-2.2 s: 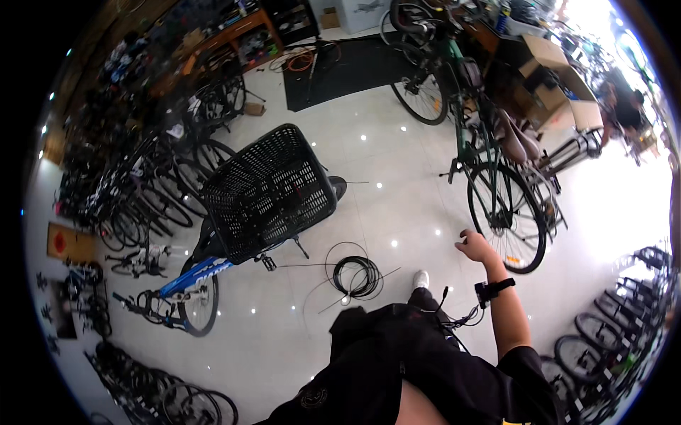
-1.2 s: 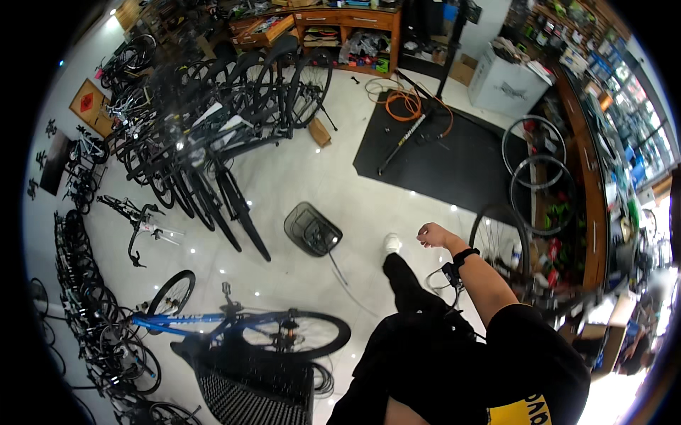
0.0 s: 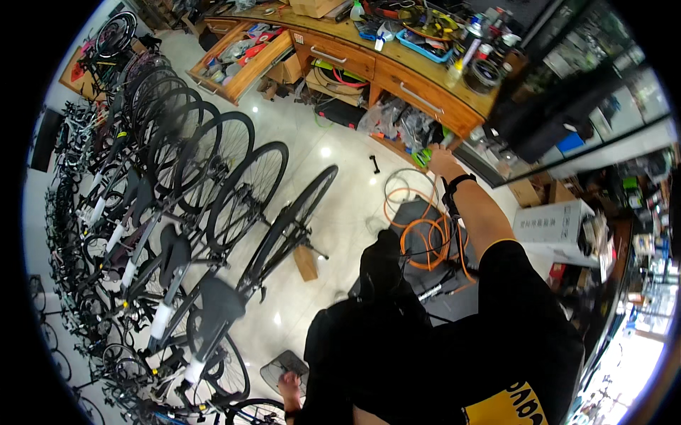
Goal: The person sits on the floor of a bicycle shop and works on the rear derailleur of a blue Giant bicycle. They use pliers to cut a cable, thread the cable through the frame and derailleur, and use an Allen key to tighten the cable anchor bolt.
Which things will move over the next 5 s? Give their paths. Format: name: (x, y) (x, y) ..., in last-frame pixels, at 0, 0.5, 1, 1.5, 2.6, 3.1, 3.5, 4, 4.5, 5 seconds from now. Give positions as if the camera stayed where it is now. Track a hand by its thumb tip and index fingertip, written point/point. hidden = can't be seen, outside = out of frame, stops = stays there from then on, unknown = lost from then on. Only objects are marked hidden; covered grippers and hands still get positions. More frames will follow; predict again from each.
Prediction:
wooden drawer with metal handle: (424, 98) (417, 103) (400, 123) (392, 136) (392, 136) (392, 136) hidden hidden hidden hidden
left hand: (297, 368)/(297, 369) (330, 324)/(330, 327) (336, 339)/(336, 342) (342, 352)/(343, 354) (399, 377)/(398, 380) outside outside outside outside outside
right hand: (434, 164)/(438, 147) (414, 130)/(424, 120) (389, 171)/(396, 160) (440, 141)/(442, 142) (372, 69)/(368, 66) (328, 424)/(324, 424) outside outside outside outside

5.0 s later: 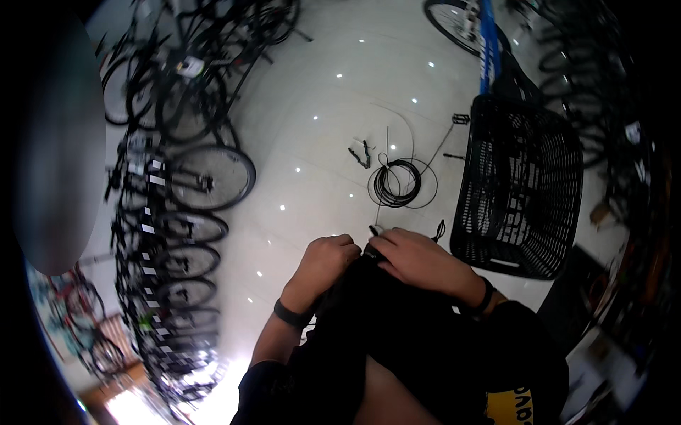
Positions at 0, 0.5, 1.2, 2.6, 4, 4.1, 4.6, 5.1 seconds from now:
thin black zip tie: (364, 252) (312, 145) (385, 146) (476, 140) (480, 140) (480, 141) (479, 139) (473, 135)
left hand: (352, 256)/(354, 256) (302, 142)/(305, 140) (253, 14)/(259, 11) (483, 137)/(484, 141) (483, 139)/(484, 142) (482, 140)/(485, 143) (485, 139)/(486, 141) (472, 134)/(471, 135)
right hand: (384, 266)/(377, 244) (317, 154)/(320, 151) (381, 158)/(383, 160) (468, 140)/(468, 142) (471, 138)/(470, 138) (474, 140)/(473, 141) (476, 141)/(476, 145) (471, 134)/(471, 136)

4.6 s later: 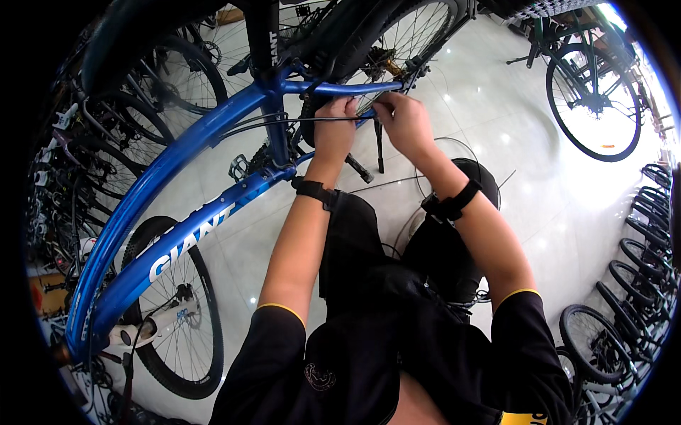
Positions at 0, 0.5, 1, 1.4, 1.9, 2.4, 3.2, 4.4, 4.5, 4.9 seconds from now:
thin black zip tie: (366, 107) (364, 125) (366, 120) (363, 122) (362, 123) (362, 124) (365, 137) (365, 112) (362, 117) (361, 119)
black brake cable housing: (301, 119) (303, 119) (306, 121) (304, 120) (300, 122) (299, 122) (303, 112) (306, 100) stops
left hand: (355, 98)/(353, 98) (365, 126)/(365, 131) (356, 118)/(357, 116) (357, 114)/(364, 114) (358, 122)/(359, 119) (361, 122)/(362, 122) (363, 115)/(366, 122) (365, 102)/(361, 101) (363, 101)/(359, 100) (362, 101)/(357, 96)
right hand: (378, 106)/(381, 104) (368, 127)/(368, 129) (370, 137)/(371, 134) (368, 130)/(369, 128) (369, 128)/(369, 123) (368, 125)/(371, 122) (368, 148)/(369, 154) (368, 117)/(364, 126) (368, 124)/(364, 133) (362, 130)/(356, 139)

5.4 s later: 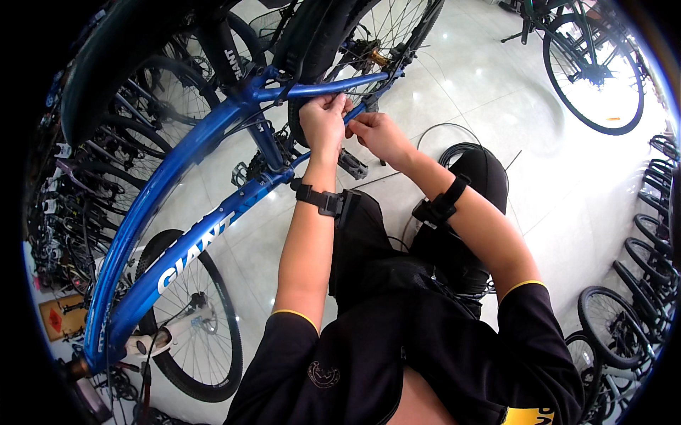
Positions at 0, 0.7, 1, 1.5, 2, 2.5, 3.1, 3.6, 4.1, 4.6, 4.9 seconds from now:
black brake cable housing: (292, 99) (288, 104) (289, 107) (278, 110) (266, 115) (269, 100) hidden hidden hidden hidden hidden
silver Allen key: hidden hidden hidden hidden hidden hidden hidden hidden hidden (513, 158) (466, 90)
left hand: (344, 94)/(346, 96) (343, 94)/(349, 95) (345, 94)/(352, 96) (316, 103)/(317, 98) (303, 112)/(304, 105) (305, 249)/(304, 238) (367, 185)/(369, 176) (374, 230)/(376, 225) (389, 222)/(390, 215) (414, 109)/(419, 107) (400, 72)/(404, 71)
right hand: (351, 125)/(352, 136) (359, 102)/(353, 109) (363, 110)/(358, 115) (380, 85)/(377, 91) (380, 83)/(374, 90) (491, 133)/(491, 135) (442, 102)/(441, 94) (467, 262)/(473, 262) (459, 283)/(464, 285) (506, 158)/(504, 170) (468, 72)/(465, 85)

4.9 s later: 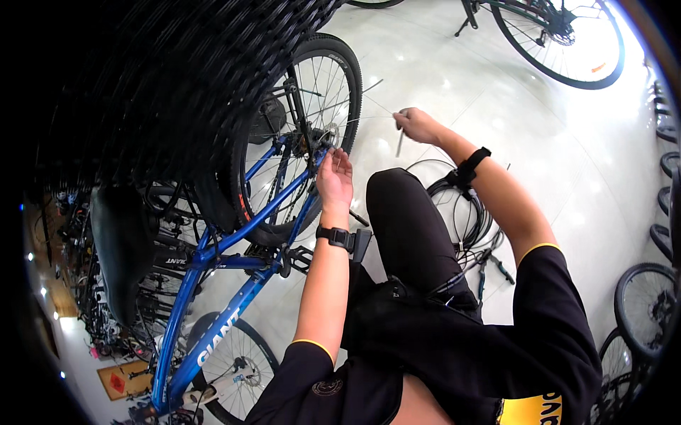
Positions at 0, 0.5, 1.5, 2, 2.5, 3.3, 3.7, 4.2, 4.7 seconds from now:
thin silver brake wire: (367, 118) (365, 114) (363, 96) (377, 130) (348, 93) (366, 105) (394, 93) (383, 84) (354, 117)
silver Allen key: (401, 138) (376, 136) (387, 98) (416, 116) (369, 77) (372, 84) (414, 112) (399, 112) (362, 136)
left hand: (327, 154)/(333, 149) (319, 146)/(332, 143) (322, 144)/(334, 144) (324, 142)/(334, 141) (321, 143)/(333, 142) (315, 142)/(327, 138) (310, 145)/(323, 140) (314, 145)/(325, 142) (320, 144)/(326, 145)
right hand: (395, 118)/(400, 131) (385, 145)/(376, 146) (390, 110)/(395, 115) (424, 125)/(428, 125) (371, 96)/(369, 98) (381, 102)/(381, 98) (417, 127)/(417, 126) (402, 128)/(402, 128) (379, 143)/(379, 145)

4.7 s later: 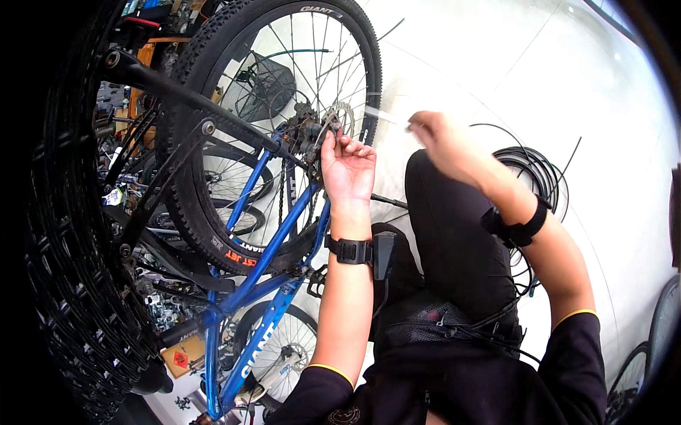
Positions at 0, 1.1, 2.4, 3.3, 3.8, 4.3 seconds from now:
thin silver brake wire: (367, 97) (352, 110) (347, 102) (356, 87) (380, 100) (351, 84)
silver Allen key: (387, 117) (362, 131) (351, 122) (400, 48) (411, 92) (372, 53)
left hand: (328, 132)/(338, 132) (332, 125)/(342, 131) (339, 141)/(349, 136) (338, 127)/(344, 126) stops
right hand: (415, 128)/(416, 126) (387, 144)/(392, 144) (343, 126)/(340, 119) (390, 75)/(406, 29) (422, 105)/(427, 103) (381, 68)/(390, 65)

